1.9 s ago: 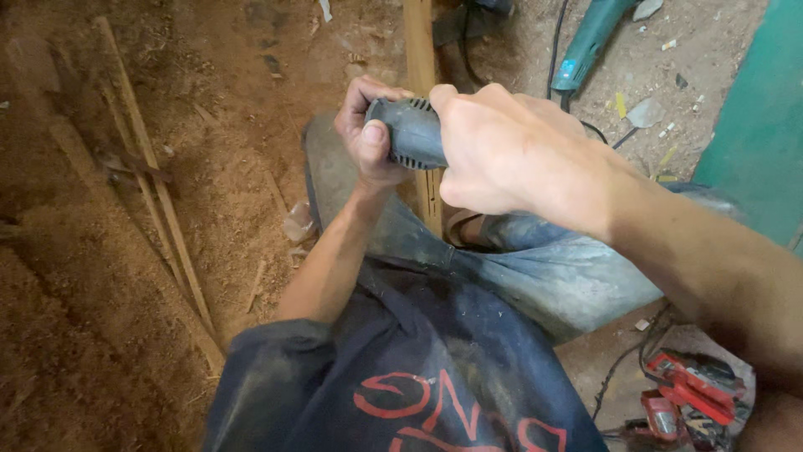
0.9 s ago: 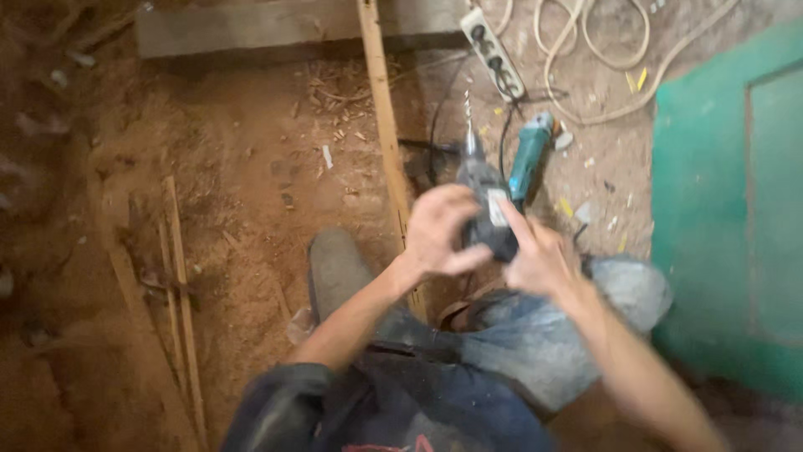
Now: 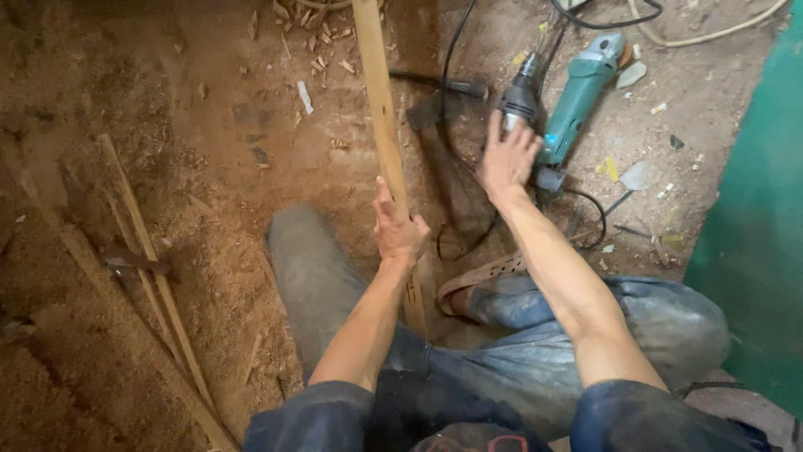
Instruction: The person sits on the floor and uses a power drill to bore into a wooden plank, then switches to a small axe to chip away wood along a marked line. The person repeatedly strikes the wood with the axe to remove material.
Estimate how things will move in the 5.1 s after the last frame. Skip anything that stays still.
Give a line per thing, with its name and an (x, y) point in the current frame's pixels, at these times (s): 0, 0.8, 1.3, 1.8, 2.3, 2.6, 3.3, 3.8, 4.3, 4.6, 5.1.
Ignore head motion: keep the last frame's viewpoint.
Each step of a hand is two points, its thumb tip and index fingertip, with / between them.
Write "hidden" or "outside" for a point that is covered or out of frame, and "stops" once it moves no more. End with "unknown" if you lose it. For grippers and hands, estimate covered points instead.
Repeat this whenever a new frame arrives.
dark grey power drill: (522, 110) (516, 145) stops
long slotted wooden plank: (385, 126) (383, 110) (386, 125) (385, 122) (377, 89) (378, 92) (391, 176) (388, 142) (381, 181) stops
chisel with frayed wooden handle: (444, 84) (450, 89) (443, 111) (442, 160) (458, 172) (496, 123) (544, 296) (500, 206) (481, 279) (451, 366) (373, 289)
small wooden-handled axe: (442, 141) (442, 141) (442, 141) (444, 132) (439, 123) (469, 69) (570, 245) (518, 218) (519, 222) (498, 248) (551, 252)
left hand: (414, 214)/(375, 177) (420, 220)/(383, 182) (419, 226)/(382, 190) (417, 214)/(381, 176) (411, 197)/(372, 157) (410, 193)/(369, 153) (406, 199)/(371, 160) (408, 206)/(370, 165) (418, 203)/(382, 155) (454, 326)/(468, 310) (421, 249)/(377, 214)
right hand: (484, 158)/(491, 104) (454, 106)/(465, 103) (440, 127)/(452, 133) (429, 151)/(457, 113) (420, 146)/(426, 145) (462, 113)/(445, 95) (569, 223)/(537, 227) (516, 210)/(494, 223) (516, 213)/(486, 226) (504, 244)/(464, 263) (534, 313)/(522, 260)

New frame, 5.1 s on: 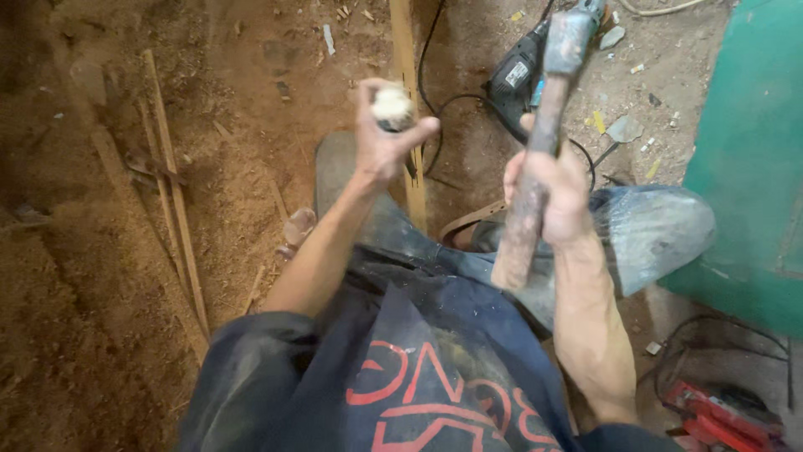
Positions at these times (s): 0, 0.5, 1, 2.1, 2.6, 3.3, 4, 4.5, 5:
chisel with frayed wooden handle: (394, 116) (428, 117) (433, 144) (419, 115) (433, 121) (417, 125) (427, 107) (435, 96) (438, 94)
small wooden-handled axe: (545, 138) (516, 191) (548, 148) (544, 186) (565, 129) (477, 121) (502, 69) (501, 161) (505, 221)
left hand: (433, 118)/(394, 94) (462, 121)/(444, 106) (462, 141)/(444, 137) (454, 107)/(436, 111) (459, 108)/(441, 108) (443, 108)/(434, 104) (458, 100)/(439, 88) (458, 90)/(446, 91) (457, 96)/(440, 81)
right hand: (531, 162)/(520, 133) (497, 221)/(505, 189) (487, 181)/(505, 140) (513, 207)/(519, 183) (531, 170)/(541, 133) (465, 144)/(483, 114) (466, 96)/(488, 60) (478, 186)/(482, 166) (484, 236)/(488, 220)

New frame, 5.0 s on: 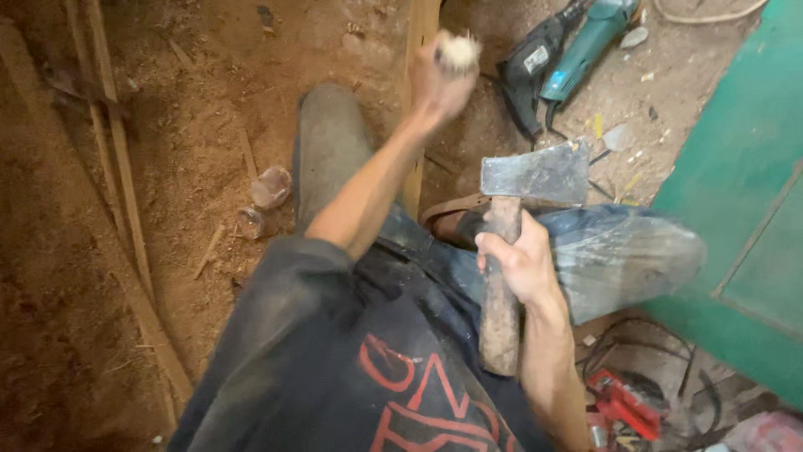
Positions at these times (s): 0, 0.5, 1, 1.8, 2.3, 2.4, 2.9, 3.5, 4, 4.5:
chisel with frayed wooden handle: (453, 63) (454, 102) (439, 70) (444, 120) (444, 113) (442, 127) (435, 160) (441, 79) (452, 89) (452, 94)
small wooden-handled axe: (507, 226) (510, 240) (501, 226) (633, 216) (754, 186) (641, 213) (531, 209) (520, 233) (576, 193) (530, 138)
left hand: (473, 71)/(458, 48) (490, 58)/(476, 42) (482, 66)/(457, 66) (478, 119)/(456, 112) (471, 114)/(452, 106) (462, 128)/(448, 120) (442, 117)/(446, 126) (480, 78)/(457, 75) (481, 91)/(465, 82) (482, 94)/(474, 79)
right hand: (483, 237)/(488, 220) (485, 249)/(488, 234) (477, 241)/(483, 225) (556, 225)/(578, 215) (607, 204)/(627, 185) (513, 187)/(532, 167) (497, 216)/(504, 196) (493, 242)/(498, 225) (536, 208)/(548, 177) (511, 160)/(542, 125)

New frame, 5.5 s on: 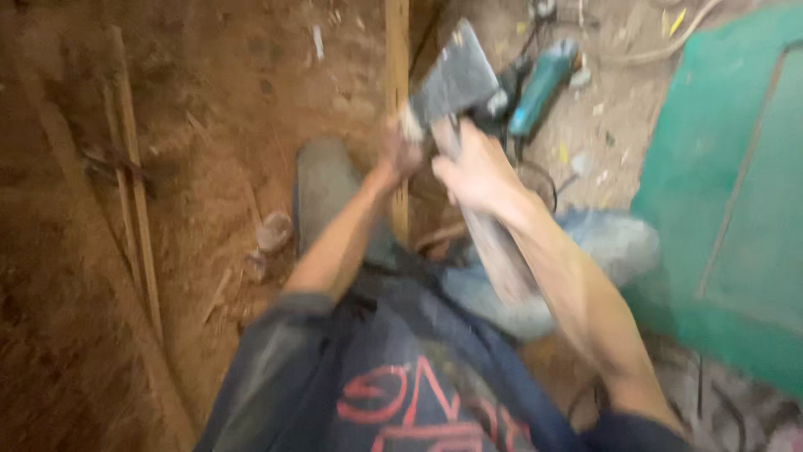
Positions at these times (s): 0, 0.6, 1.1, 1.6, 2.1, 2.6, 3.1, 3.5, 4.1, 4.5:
chisel with frayed wooden handle: (409, 128) (413, 165) (415, 126) (413, 141) (425, 163) (420, 170) (424, 164) (420, 179) (415, 131) (422, 122)
small wooden-handled axe: (454, 144) (454, 172) (489, 207) (487, 215) (572, 196) (561, 169) (471, 226) (506, 255) (491, 245) (511, 218)
left hand: (440, 102)/(433, 88) (431, 132)/(430, 124) (444, 113)/(436, 106) (439, 127)/(421, 128) (442, 155)/(428, 152) (439, 162)/(425, 159) (445, 166)/(429, 162) (440, 183)/(432, 182) (446, 124)/(427, 119) (448, 119)/(431, 114)
right hand: (445, 155)/(466, 126) (441, 189)/(448, 162) (465, 216)/(472, 211) (465, 221)/(470, 213) (524, 207)/(534, 192) (515, 195)/(529, 178) (451, 244)/(462, 223) (482, 264)/(486, 253) (467, 256)/(471, 246) (480, 233)/(487, 219)

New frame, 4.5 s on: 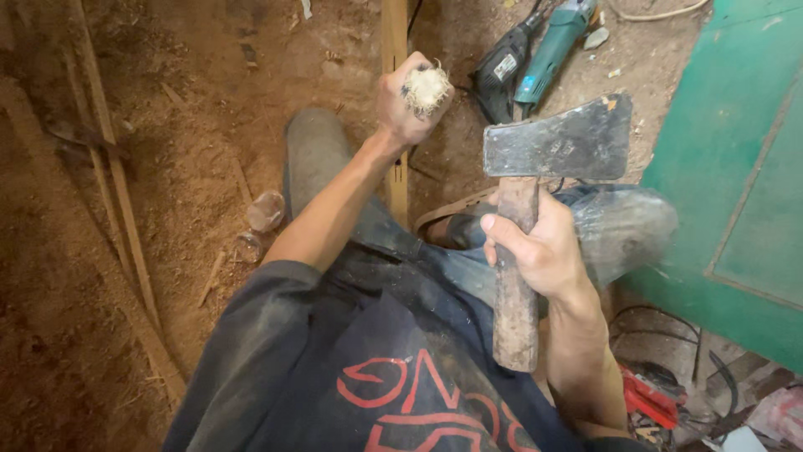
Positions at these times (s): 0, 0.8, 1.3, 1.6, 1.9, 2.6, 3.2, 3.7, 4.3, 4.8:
chisel with frayed wooden handle: (424, 92) (418, 71) (368, 73) (395, 81) (394, 86) (401, 76) (411, 66) (406, 73) (411, 75) (411, 101)
small wooden-handled axe: (522, 203) (621, 98) (474, 115) (654, 19) (435, 96) (475, 93) (524, 60) (456, 141) (482, 198) (509, 195)
left hand: (453, 88)/(434, 83) (440, 68)/(431, 62) (381, 55)/(379, 58) (415, 63)/(405, 60) (431, 69)/(422, 54) (439, 53)/(425, 43) (439, 52)/(431, 35) (424, 54)/(417, 45) (445, 77)/(432, 74) (444, 97)/(423, 101)
right hand: (488, 220)/(495, 204) (555, 140)/(586, 106) (450, 143)/(471, 106) (577, 21)/outside (429, 102)/(452, 69) (458, 118)/(479, 101) (489, 86)/(506, 52) (441, 161)/(447, 145) (458, 208)/(465, 204) (481, 207)/(488, 192)

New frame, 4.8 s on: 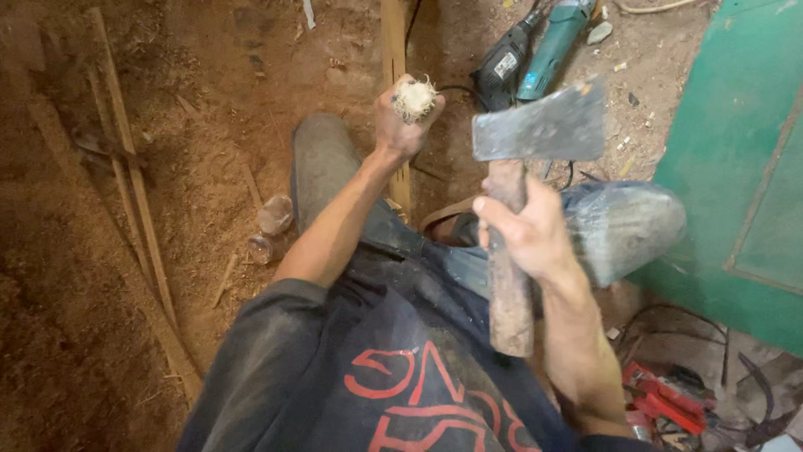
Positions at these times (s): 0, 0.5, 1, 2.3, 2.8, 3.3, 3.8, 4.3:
chisel with frayed wooden handle: (413, 102) (405, 118) (412, 128) (422, 112) (421, 117) (427, 107) (422, 94) (417, 79)
small wooden-handled axe: (509, 188) (456, 164) (457, 181) (548, 170) (590, 181) (585, 145) (649, 97) (625, 63)
left hand: (445, 97)/(425, 102) (440, 128)/(433, 112) (442, 134)/(429, 125) (450, 102)/(432, 99) (450, 111)/(430, 107) (450, 95)/(431, 93) (445, 82)/(433, 81) (443, 73)/(429, 62)
right hand: (481, 201)/(488, 186) (441, 191)/(461, 171) (441, 197)/(450, 175) (510, 194)/(518, 174) (521, 201)/(521, 202) (506, 162)/(520, 154) (549, 135)/(567, 107) (549, 96)/(573, 85)

